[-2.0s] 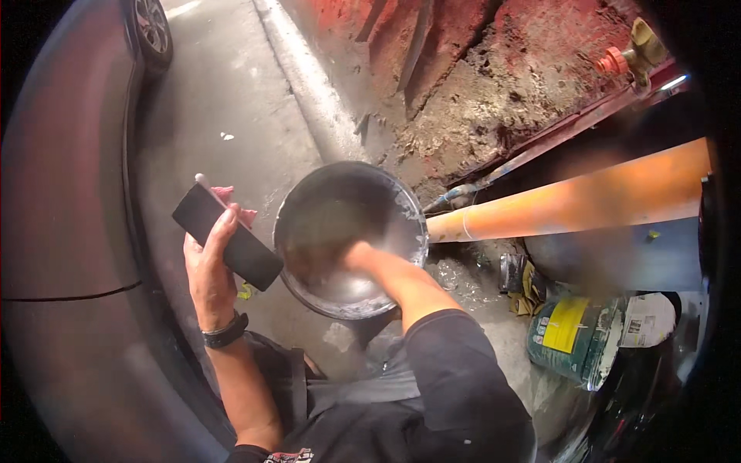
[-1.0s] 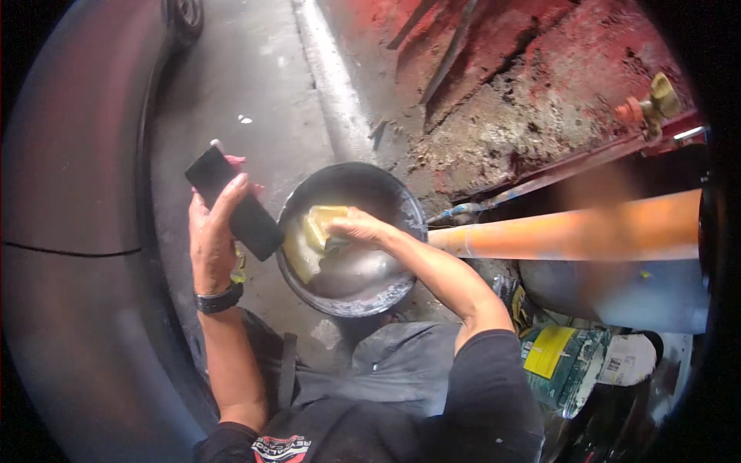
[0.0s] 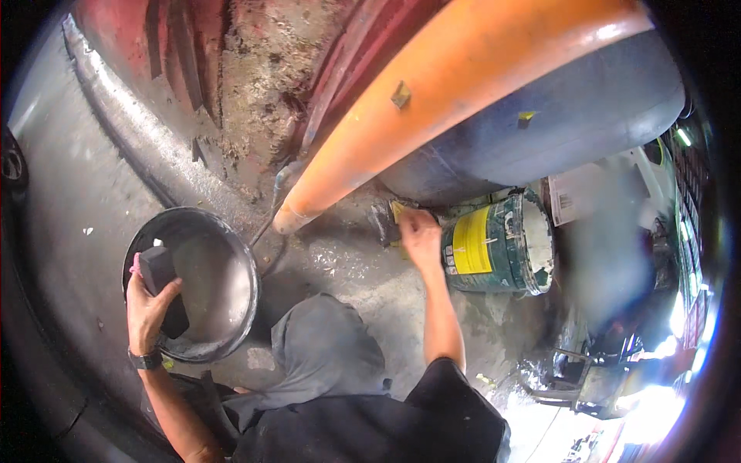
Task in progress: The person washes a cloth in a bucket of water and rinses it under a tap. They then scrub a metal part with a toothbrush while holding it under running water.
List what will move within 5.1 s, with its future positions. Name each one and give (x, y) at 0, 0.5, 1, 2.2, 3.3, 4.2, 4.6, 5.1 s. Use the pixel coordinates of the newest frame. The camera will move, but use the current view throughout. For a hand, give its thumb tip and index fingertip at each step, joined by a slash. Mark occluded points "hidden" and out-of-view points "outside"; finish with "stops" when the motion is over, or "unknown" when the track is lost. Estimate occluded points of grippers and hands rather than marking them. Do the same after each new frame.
black rectangular sanding block: (163, 292) (193, 282) (240, 297) (240, 297) (240, 297) hidden hidden hidden
pink cloth: (135, 267) (162, 261) (158, 222) hidden (227, 152) (233, 157) (222, 169) (219, 184)
left hand: (174, 280)/(155, 255) (194, 265)/(171, 258) (171, 218)/(185, 218) (218, 145)/(227, 141) (205, 166)/(218, 167) (210, 152)/(242, 146) (220, 152)/(219, 154) (219, 204)/(216, 202)
right hand: (401, 218)/(407, 213) (285, 265)/(286, 255) outside (239, 56)/(270, 18) (221, 157)/(221, 141) (227, 180)/(224, 172) (241, 171)/(225, 141) (229, 187)/(229, 178)

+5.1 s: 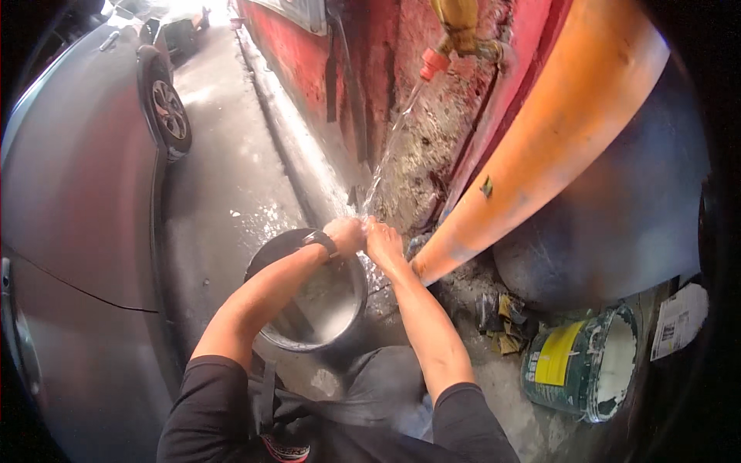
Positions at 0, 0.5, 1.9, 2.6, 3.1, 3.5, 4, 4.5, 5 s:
pink cloth: (364, 227) (360, 230) (378, 225) (358, 221) (366, 234) (351, 222) (382, 206) (362, 211) (376, 208)
left hand: (358, 242)/(356, 240) (353, 228)/(351, 220) (373, 223)/(372, 218) (350, 194)/(348, 193) (356, 201)/(358, 197) (342, 185)/(343, 178) (355, 197)/(379, 203) (345, 198)/(363, 194) (366, 201)/(380, 204)
right hand: (371, 233)/(373, 225) (368, 238)/(372, 220) (392, 202)/(386, 203) (370, 227)/(371, 218) (379, 213)/(383, 212) (361, 237)/(362, 229) (397, 195)/(403, 193) (372, 221)/(372, 212) (373, 219)/(374, 209)

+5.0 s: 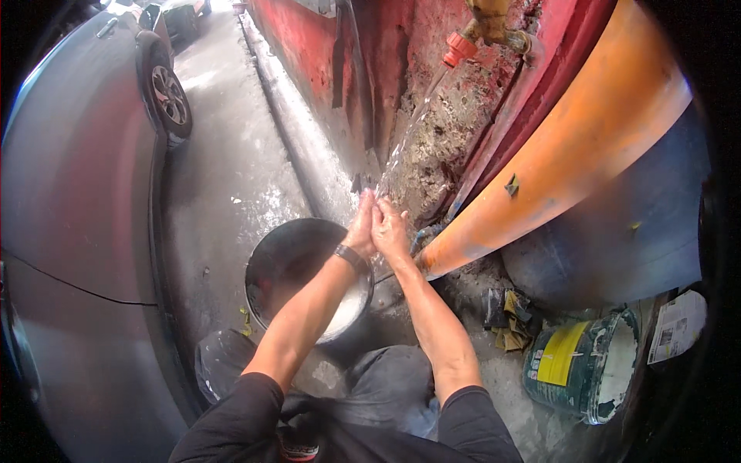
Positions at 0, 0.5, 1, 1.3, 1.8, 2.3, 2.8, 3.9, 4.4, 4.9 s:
black-rimmed plastic bucket: (308, 281) (308, 281) (308, 281) (308, 281) (293, 285) (305, 283) (312, 275) (262, 260) (245, 250) (235, 222)
pink cloth: (374, 199) (357, 198) (344, 221) (318, 222) (237, 222) (238, 258) (255, 238) (257, 236) (262, 231) (287, 219)
left hand: (364, 192)/(378, 194) (374, 196)/(374, 198) (352, 245)/(355, 239) (326, 244)/(317, 235) (253, 231)/(252, 214) (251, 263)/(269, 268) (276, 258)/(273, 227) (276, 254)/(270, 224) (278, 253)/(276, 225) (304, 238)/(300, 211)
right hand: (371, 210)/(373, 200) (374, 210)/(374, 208) (353, 232)/(337, 210) (324, 222)/(325, 218) (340, 246)/(352, 232) (360, 258)/(380, 243) (345, 276)/(371, 255) (276, 264)/(295, 268) (265, 261)/(287, 257) (246, 247)/(254, 244)

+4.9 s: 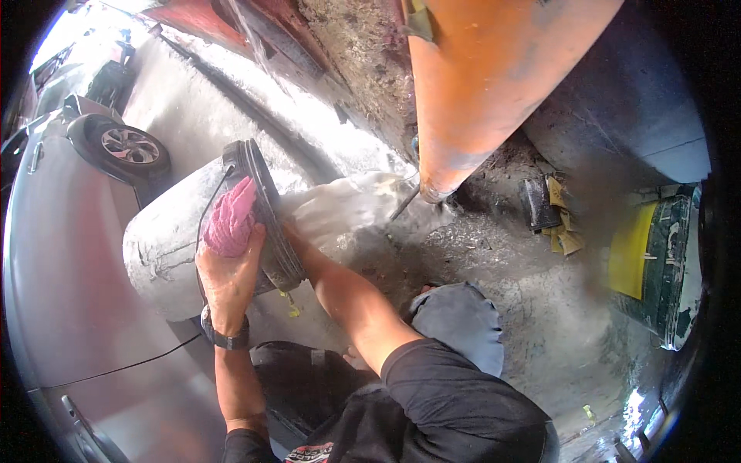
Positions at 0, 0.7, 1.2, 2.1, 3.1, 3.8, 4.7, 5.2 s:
black-rimmed plastic bucket: (214, 231) (263, 210) (307, 189) (315, 183) (295, 185) (242, 242) (238, 243) (305, 187)
pink cloth: (230, 218) (193, 222) (233, 216) (258, 214) (240, 221) (220, 227) (236, 224) (221, 210)
left hand: (258, 227)/(241, 200) (215, 224)/(212, 208) (247, 216)/(260, 212) (262, 212)/(281, 199) (247, 212)/(265, 201) (241, 236)/(229, 202) (258, 243)/(250, 214) (237, 215)/(245, 199)
right hand: (254, 236)/(265, 227) (297, 205)/(316, 205) (386, 142)/(380, 146) (391, 88)/(378, 116) (386, 91)/(368, 113) (317, 216)/(325, 213) (282, 228)/(295, 219) (374, 135)/(385, 143)

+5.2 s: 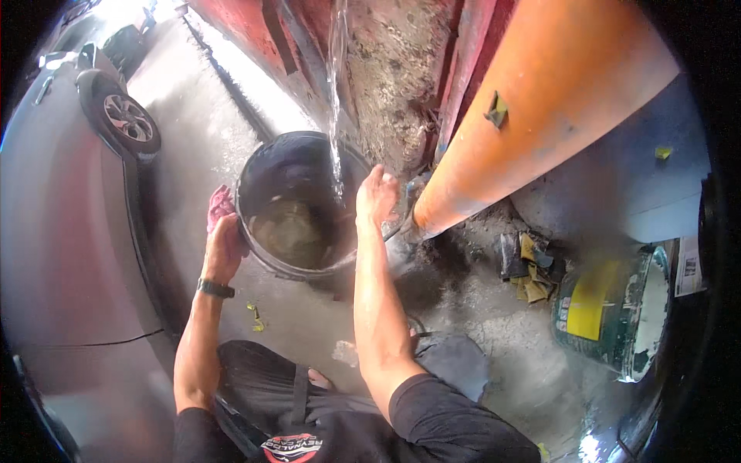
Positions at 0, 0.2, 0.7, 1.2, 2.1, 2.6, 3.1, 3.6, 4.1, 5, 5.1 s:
black-rimmed plastic bucket: (307, 206) (321, 205) (345, 209) (352, 204) stops
pink cloth: (220, 208) (241, 213) (272, 214) (342, 183) (382, 158) (361, 175) hidden hidden hidden hidden hidden
left hand: (236, 218)/(245, 204) (255, 215)/(266, 206) (284, 221)/(284, 225) (357, 182)/(346, 176) (379, 162)/(387, 168) (332, 164)/(340, 164) (344, 175)/(345, 177) (268, 249)/(263, 248) (242, 273)/(236, 270) stops
right hand: (374, 173)/(380, 183) (378, 160)/(391, 171) (375, 166)/(389, 176) (350, 176)/(345, 176) (368, 164)/(371, 167) (352, 174)/(349, 180) (359, 179)/(365, 184) (366, 190)/(375, 190) (365, 205)/(374, 203) stops

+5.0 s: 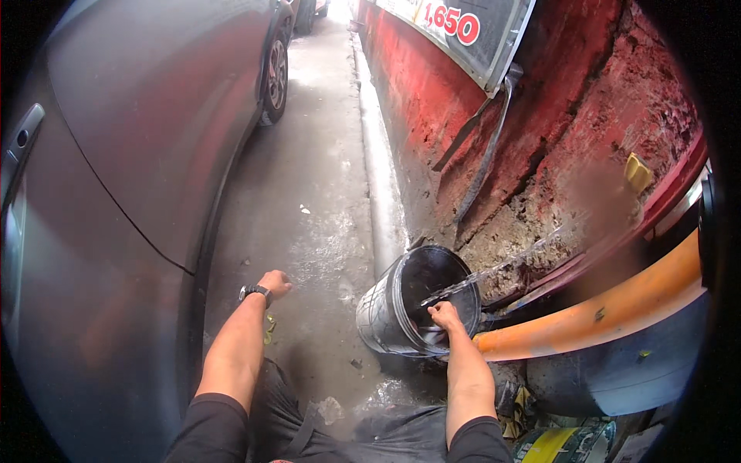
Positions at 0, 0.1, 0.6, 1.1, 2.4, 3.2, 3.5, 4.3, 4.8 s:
left hand: (290, 285)/(287, 282) (291, 285)/(287, 283) (295, 288)/(290, 287) (294, 289)/(289, 288) (297, 293)/(289, 289) (289, 285)/(286, 284) (288, 285)/(285, 284) (291, 286)/(290, 285) (333, 266)/(328, 264)
right hand: (429, 309)/(433, 310) (426, 309)/(430, 310) (415, 295)/(416, 305) (424, 288)/(425, 298) (418, 310)/(424, 310) (418, 308)/(424, 311) (413, 303)/(419, 310) stops

